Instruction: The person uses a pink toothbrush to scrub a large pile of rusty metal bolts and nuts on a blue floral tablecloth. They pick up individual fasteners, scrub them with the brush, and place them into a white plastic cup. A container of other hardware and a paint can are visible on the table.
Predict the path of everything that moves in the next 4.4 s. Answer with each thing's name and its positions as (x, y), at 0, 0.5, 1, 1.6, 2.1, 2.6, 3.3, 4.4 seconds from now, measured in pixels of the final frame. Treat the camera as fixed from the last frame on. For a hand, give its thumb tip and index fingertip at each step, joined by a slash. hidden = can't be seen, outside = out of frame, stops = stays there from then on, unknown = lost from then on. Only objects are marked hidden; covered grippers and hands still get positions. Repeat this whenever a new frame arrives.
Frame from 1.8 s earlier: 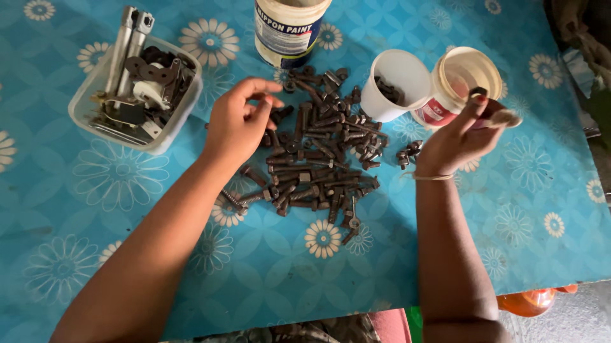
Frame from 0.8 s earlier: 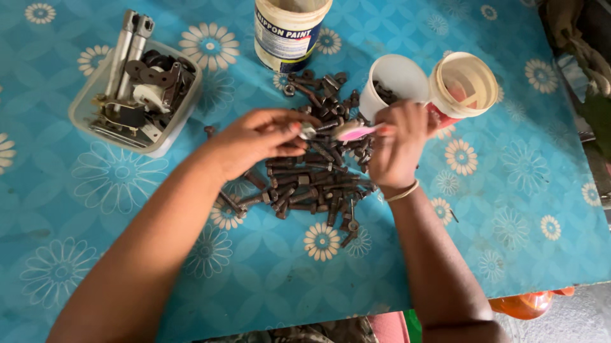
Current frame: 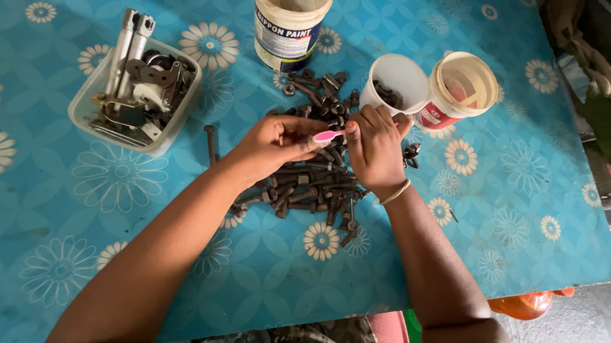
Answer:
pink toothbrush: (347, 132) (358, 153) (492, 113) (375, 133) (355, 131) (361, 134) (475, 101) (374, 114)
steel hex nut: (313, 139) (325, 130) hidden hidden hidden hidden hidden hidden
steel hex nut: hidden hidden (273, 117) (307, 123) (322, 129) (321, 140) hidden hidden
left hand: (317, 141)/(327, 130) (311, 134)/(315, 117) (276, 122)/(263, 107) (301, 130)/(305, 121) (310, 129)/(325, 118) (307, 126)/(311, 131) (289, 139)/(283, 130) (289, 137)/(285, 127)
right hand: (351, 120)/(352, 128) (332, 142)/(340, 130) (478, 90)/(472, 106) (362, 128)/(373, 113) (346, 137)/(355, 129) (336, 142)/(354, 121) (460, 90)/(488, 76) (373, 116)/(376, 116)

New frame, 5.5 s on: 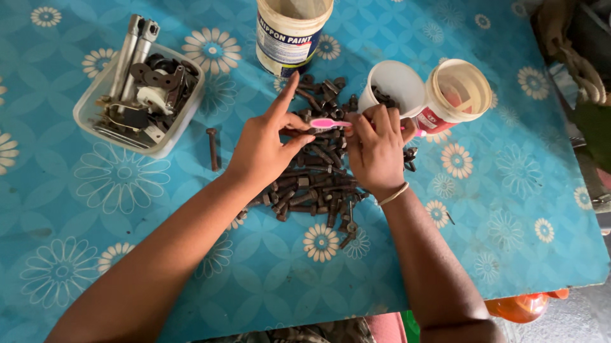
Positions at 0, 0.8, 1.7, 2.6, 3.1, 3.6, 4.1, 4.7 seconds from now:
pink toothbrush: (351, 125) (367, 150) (349, 135) (354, 123) (338, 154) (443, 129) (434, 124) (420, 128)
rusty metal nut: (307, 131) (322, 133) (309, 136) (321, 128) (326, 146) (436, 97) hidden hidden
left hand: (313, 139)/(294, 71) (316, 145)/(286, 80) (317, 147)/(308, 132) (314, 131)/(312, 137) (313, 141)/(317, 136) (311, 131)/(314, 114) (331, 130)/(329, 94) (341, 116)/(349, 110)
right hand: (349, 129)/(347, 118) (354, 136)/(356, 127) (345, 130)/(352, 129) (348, 119)/(358, 124) (322, 156)/(332, 137) (423, 108)/(433, 103) (423, 103)/(438, 99) (414, 108)/(425, 100)

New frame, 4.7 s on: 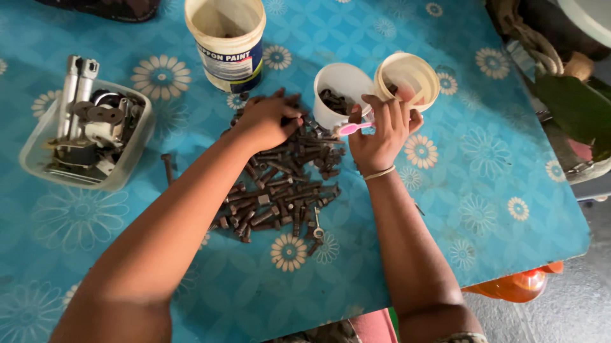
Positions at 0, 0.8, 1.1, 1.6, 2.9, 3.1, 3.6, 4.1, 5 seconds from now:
pink toothbrush: (365, 126) (361, 123) (361, 123) (360, 122) (359, 123) (359, 123) (360, 123) (292, 141) (351, 131)
small metal nut: hidden hidden hidden hidden hidden hidden (237, 115) (264, 151) hidden
left hand: (297, 124)/(305, 117) (266, 127)/(275, 109) (213, 111)/(212, 93) (204, 122)/(204, 96) (219, 112)/(219, 97) (228, 112)/(221, 102) (243, 123)/(232, 116) (256, 157)/(262, 149) (232, 140)/(227, 113)
right hand: (357, 107)/(364, 98) (350, 111)/(361, 98) (349, 111)/(361, 98) (348, 115)/(363, 101) (351, 125)/(360, 105) (350, 123)/(361, 108) (352, 123)/(360, 106) (287, 140)/(292, 139) (342, 121)/(339, 114)

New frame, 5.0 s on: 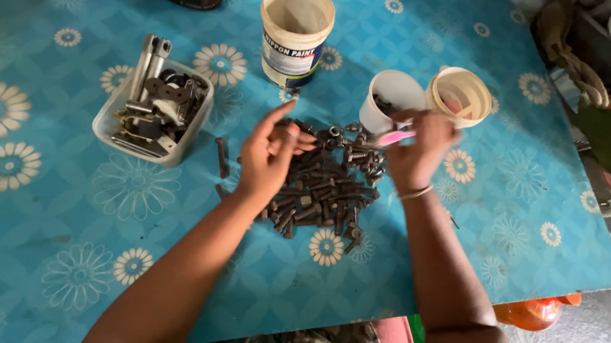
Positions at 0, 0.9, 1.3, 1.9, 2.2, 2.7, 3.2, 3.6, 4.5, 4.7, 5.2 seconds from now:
pink toothbrush: (406, 134) (438, 118) (435, 120) (391, 143) (337, 174) (348, 166) (347, 154) (351, 149) (423, 138) (469, 114) (351, 157)
shiny hex nut: hidden hidden (274, 137) (303, 145) (311, 178) (326, 164) (316, 160) (309, 152) hidden hidden hidden
shiny hex nut: hidden hidden hidden (302, 160) hidden hidden hidden (280, 173) (288, 176) (291, 165) (295, 172)
left hand: (296, 130)/(295, 103) (263, 148)/(269, 128) (271, 139)/(270, 136) (293, 153)/(297, 146) (305, 171)/(316, 166) (324, 177)/(320, 167) (316, 170)/(305, 158) (309, 163)/(311, 158) (314, 172)/(315, 155) (288, 171)/(305, 140) (258, 134)/(302, 127)
right hand: (398, 124)/(397, 117) (423, 115)/(446, 105) (419, 117)/(438, 103) (370, 142)/(387, 122) (329, 179)/(326, 163) (333, 170)/(332, 153) (336, 158)/(347, 153) (347, 153)/(357, 146) (411, 133)/(415, 118) (453, 119)/(475, 100) (332, 171)/(329, 124)

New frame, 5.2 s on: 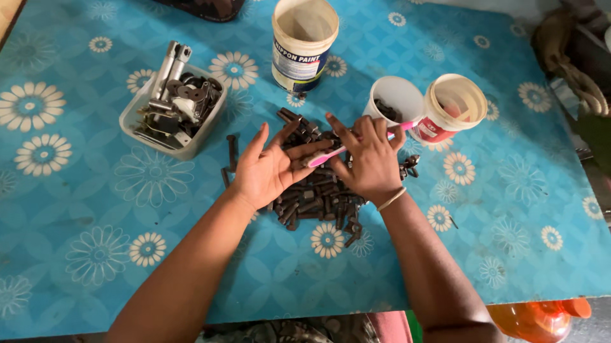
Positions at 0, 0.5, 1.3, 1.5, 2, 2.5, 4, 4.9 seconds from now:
pink toothbrush: (347, 148) (332, 175) (429, 123) (468, 117) (360, 142) (342, 145) (406, 130) (396, 133)
large hex nut: hidden hidden hidden (307, 193) (319, 160) (312, 153) hidden hidden
left hand: (262, 123)/(303, 120) (260, 125)/(303, 123) (313, 187)/(321, 165) (297, 196)/(311, 191) (315, 167)/(319, 154) (307, 149)/(318, 142) (329, 149)/(329, 128) (330, 106)/(330, 97)
right hand: (331, 161)/(327, 116) (311, 180)/(302, 162) (409, 119)/(419, 114) (453, 101)/(466, 103) (347, 150)/(360, 133) (336, 157)/(346, 141) (398, 117)/(415, 102) (386, 124)/(403, 104)

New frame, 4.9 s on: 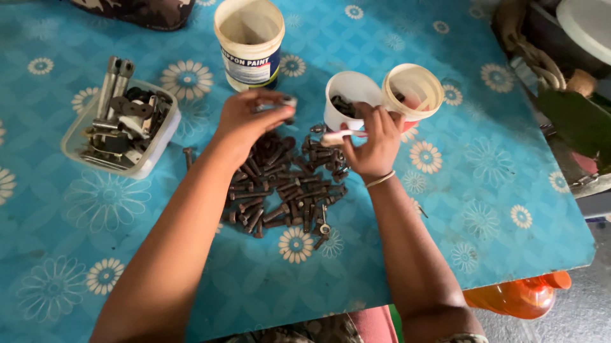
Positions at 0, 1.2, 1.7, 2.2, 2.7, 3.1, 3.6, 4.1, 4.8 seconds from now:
pink toothbrush: (351, 134) (283, 190) (438, 100) (353, 130) (406, 178) (358, 187) (373, 213) (373, 213) hidden
grey hex nut: (288, 102) (267, 181) hidden hidden hidden hidden hidden hidden hidden
thin silver ring nut: (325, 229) (325, 229) (325, 229) (325, 229) (325, 229) (325, 229) (322, 234) (325, 234) (239, 150)
left hand: (285, 112)/(286, 102) (214, 141)/(269, 139) (215, 140)/(268, 135) (203, 136)/(210, 126) (244, 157)/(248, 152) (244, 156)/(247, 152) (239, 156)/(241, 152) (238, 157)/(238, 153) (213, 141)/(208, 126)
right hand: (343, 126)/(356, 104) (267, 186)/(260, 170) (419, 98)/(425, 94) (344, 131)/(354, 114) (407, 185)/(407, 175) (340, 206)/(352, 207) (316, 237)/(330, 228) (323, 239)/(332, 231) (230, 155)/(249, 164)

